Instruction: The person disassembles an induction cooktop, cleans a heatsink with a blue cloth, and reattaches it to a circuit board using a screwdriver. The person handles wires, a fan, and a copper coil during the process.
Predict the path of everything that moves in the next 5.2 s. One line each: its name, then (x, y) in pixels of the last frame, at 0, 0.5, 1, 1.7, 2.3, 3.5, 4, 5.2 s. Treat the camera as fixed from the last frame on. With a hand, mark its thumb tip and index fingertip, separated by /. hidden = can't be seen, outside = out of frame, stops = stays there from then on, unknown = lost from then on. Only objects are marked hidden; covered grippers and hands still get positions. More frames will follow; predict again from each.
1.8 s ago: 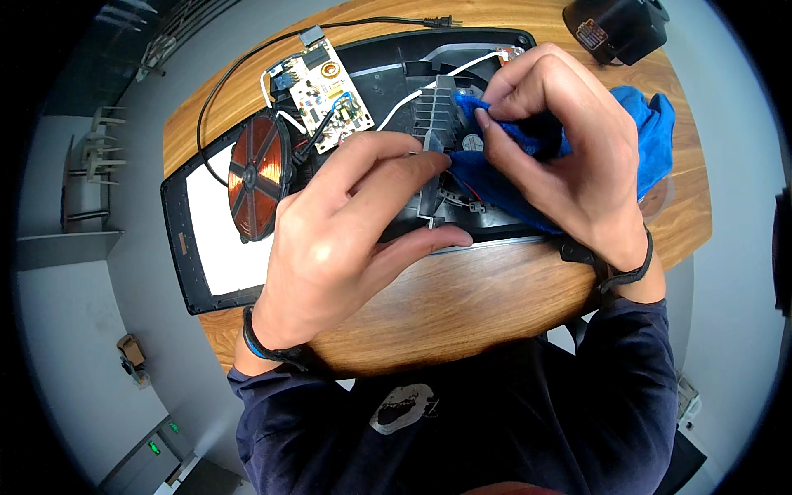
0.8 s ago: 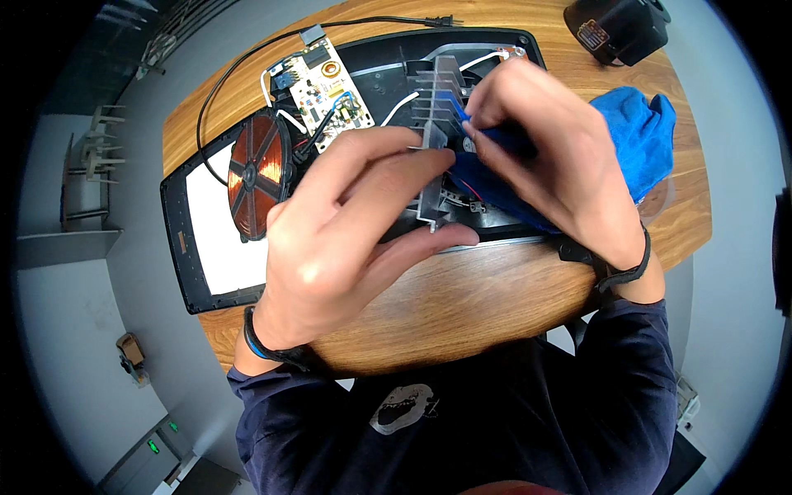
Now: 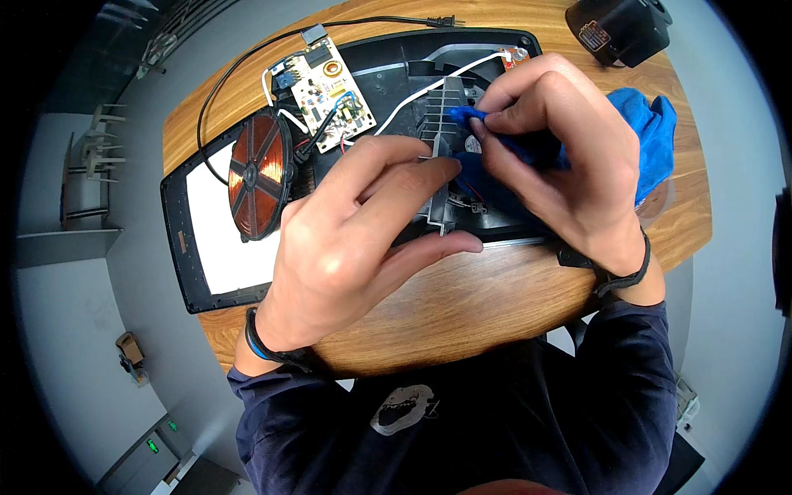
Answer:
finned aluminium heatsink: (443, 146) (440, 133) (443, 140) (429, 126) (407, 104) (417, 105) (416, 96) (369, 101)
blue cloth: (647, 142) (632, 140) (637, 140) (641, 141) (622, 142) (622, 145) (628, 134) (619, 149)
left hand: (454, 245)/(436, 171) (448, 234)/(432, 167) (449, 235)/(399, 170) (445, 225)/(406, 147) (428, 200)/(389, 133) (432, 210)/(359, 156) (410, 188)/(368, 164) (392, 177)/(389, 128)
right hand: (490, 136)/(503, 129) (486, 148)/(498, 132) (486, 158)/(493, 140) (476, 141)/(487, 119) (462, 184)/(426, 130) (463, 197)/(439, 164) (479, 191)/(457, 150) (457, 207)/(436, 162)

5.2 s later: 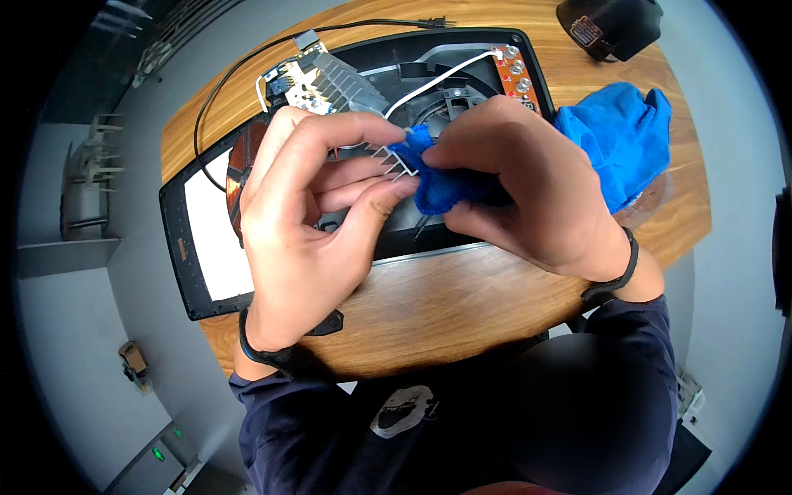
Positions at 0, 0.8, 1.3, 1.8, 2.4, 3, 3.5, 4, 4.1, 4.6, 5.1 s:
finned aluminium heatsink: (360, 104) (413, 122) (443, 114) (492, 106) (509, 95) (522, 81) (536, 67) (513, 71) (510, 72) (484, 107) (467, 122)
blue cloth: (613, 142) (619, 129) (628, 104) stops
main circuit board: (298, 82) (298, 82) (298, 82) (319, 93) (327, 64) (337, 105) (335, 183) (358, 221) (359, 218) (400, 186) (428, 177)
round copper induction coil: (245, 167) (245, 167) (245, 167) (245, 167) (259, 162) (259, 160) (260, 158) (252, 183) (252, 183) (256, 187) (274, 191)
left hand: (385, 178)/(380, 129) (427, 217)/(440, 194) (448, 200)/(452, 151) (319, 73)/(298, 40) (320, 55)/(323, 15) (290, 149)/(301, 120) (307, 242)/(298, 226) (324, 281)/(337, 213) (324, 274)/(330, 201) (381, 230)/(379, 194) (387, 200)/(412, 174)
right hand: (450, 206)/(427, 161) (650, 65)/(658, 19) (468, 158)/(433, 73) (518, 129)/(480, 67) (528, 116)/(497, 52) (540, 98)/(506, 32) (541, 90)/(515, 19) (543, 123)/(492, 27) (539, 123)/(490, 28) (538, 161)/(463, 58) (523, 181)/(443, 82)

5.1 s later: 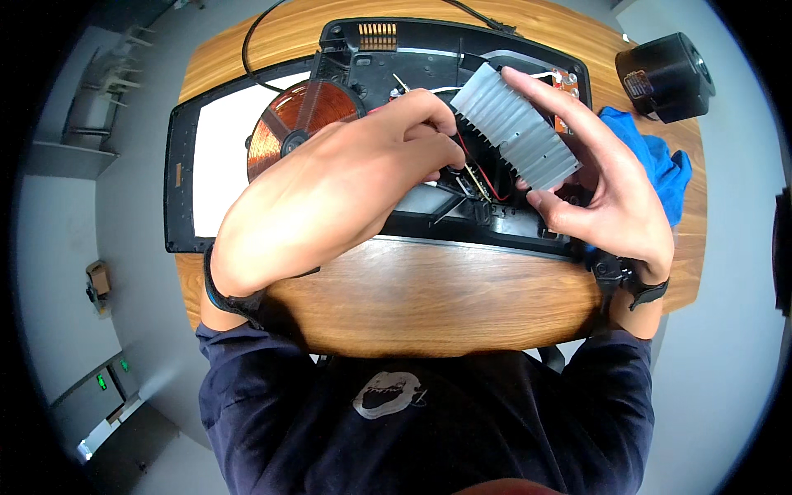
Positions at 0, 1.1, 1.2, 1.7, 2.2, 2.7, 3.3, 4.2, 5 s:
finned aluminium heatsink: (515, 127) (570, 175) (572, 176) (541, 150) (542, 162) (538, 152) (538, 148) (535, 146) (559, 133)
main circuit board: (468, 167) (440, 122) (443, 123) (452, 121) (458, 122) (462, 125) stops
round copper induction coil: (303, 134) (331, 138) stops
left hand: (415, 178)/(449, 160) (387, 197)/(455, 150) (389, 196)/(458, 148) (406, 203)/(481, 123) (418, 218)/(486, 125) (429, 235)/(492, 141) (432, 228)/(495, 155) (430, 224)/(494, 159) (430, 222)/(496, 158)
right hand: (549, 199)/(506, 82) (554, 159)/(556, 147) (551, 166)/(553, 143) (570, 150)/(525, 101) (567, 164)/(539, 88) (557, 155)/(531, 84) (549, 142)/(530, 89) (550, 184)/(525, 98) (569, 115)/(566, 76)

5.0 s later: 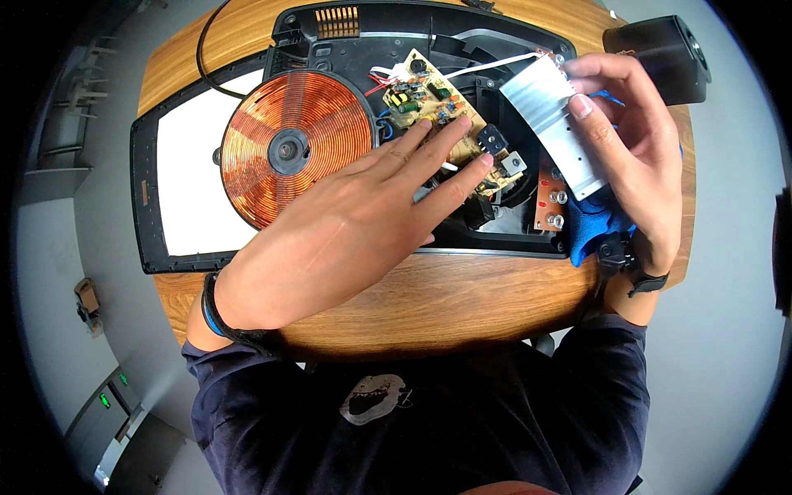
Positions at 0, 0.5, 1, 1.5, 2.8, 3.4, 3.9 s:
finned aluminium heatsink: (556, 126) (532, 118) (532, 160) (518, 155) (496, 182) (446, 247) (438, 243)
main circuit board: (447, 118) (446, 118) (443, 115) (436, 111) (428, 99) (419, 122) (418, 144)
left hand: (412, 226)/(484, 156) (414, 231)/(486, 158) (410, 228)/(479, 160) (414, 229)/(479, 162) (416, 208)/(435, 156) (389, 198)/(416, 181) (386, 200)/(406, 187)
right hand: (568, 107)/(564, 61) (554, 125)/(541, 63) (553, 166)/(550, 175) (555, 151)/(535, 172) (514, 239)/(499, 152) (473, 295)/(437, 203) (464, 218)/(446, 138)

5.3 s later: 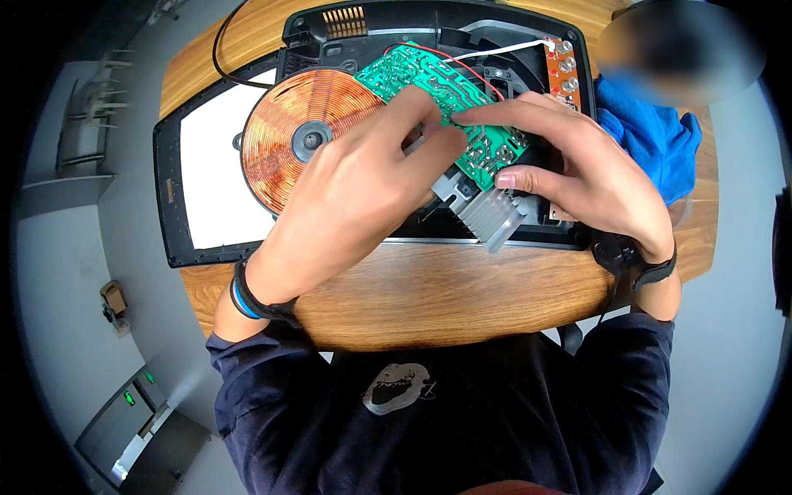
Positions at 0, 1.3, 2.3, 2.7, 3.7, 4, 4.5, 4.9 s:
finned aluminium heatsink: (473, 208) (483, 197) (486, 197) (470, 189) (461, 176) (458, 180) stops
blue cloth: (652, 146) (652, 146) (652, 146) (655, 163) (703, 129) (692, 138) (699, 141) (699, 141)
left hand: (420, 183)/(452, 141) (432, 191)/(465, 132) (432, 189)/(459, 151) (434, 185)/(457, 154) (426, 182)/(455, 147) stops
right hand: (502, 183)/(468, 116) (514, 163)/(478, 128) (519, 155)/(483, 126) (610, 221)/(604, 117) (742, 155)/(759, 144) (711, 147)/(719, 136) (656, 193)/(660, 179) (654, 193)/(657, 181)

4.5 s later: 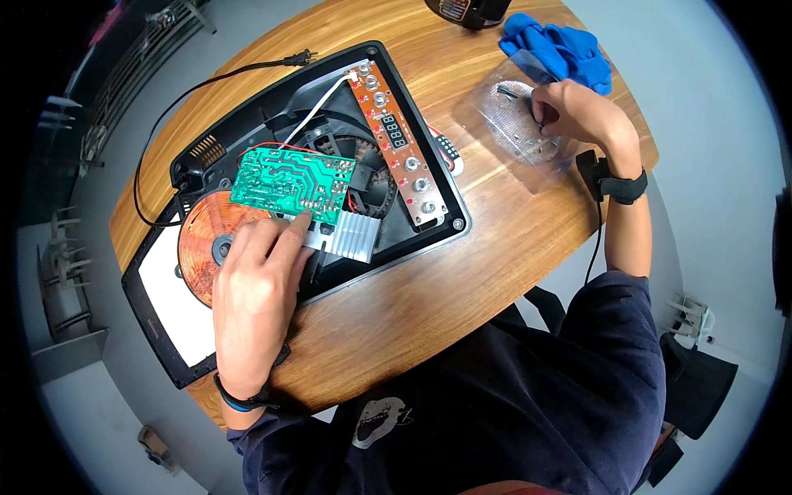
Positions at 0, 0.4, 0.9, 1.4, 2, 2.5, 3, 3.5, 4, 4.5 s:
finned aluminium heatsink: (343, 235) (344, 235) (348, 232) (369, 239) (360, 230) stops
small metal screw: (542, 127) (541, 129) (484, 157) (328, 247) (336, 256) (334, 248) (339, 251) (341, 251) hidden hidden
screwdriver with red and white handle: (441, 146) (441, 146) (441, 146) hidden hidden (441, 133) (447, 127) (438, 116) (452, 87) (393, 146)
left hand: (300, 254)/(305, 217) (302, 255)/(304, 218) (304, 261)/(304, 219) (321, 260)/(311, 241) (321, 265)/(315, 255) (325, 257)/(318, 247) (327, 258)/(321, 248) (328, 259)/(322, 249) (298, 239)/(287, 231) (264, 227)/(254, 219)
right hand: (550, 128)/(546, 114) (549, 130)/(544, 117) (502, 116)/(491, 99) (344, 252)/(338, 219) (367, 201)/(358, 185) (450, 149)/(447, 119) (459, 141)/(453, 115) (458, 151)/(443, 117) (466, 133)/(468, 113) (440, 140)/(391, 119)

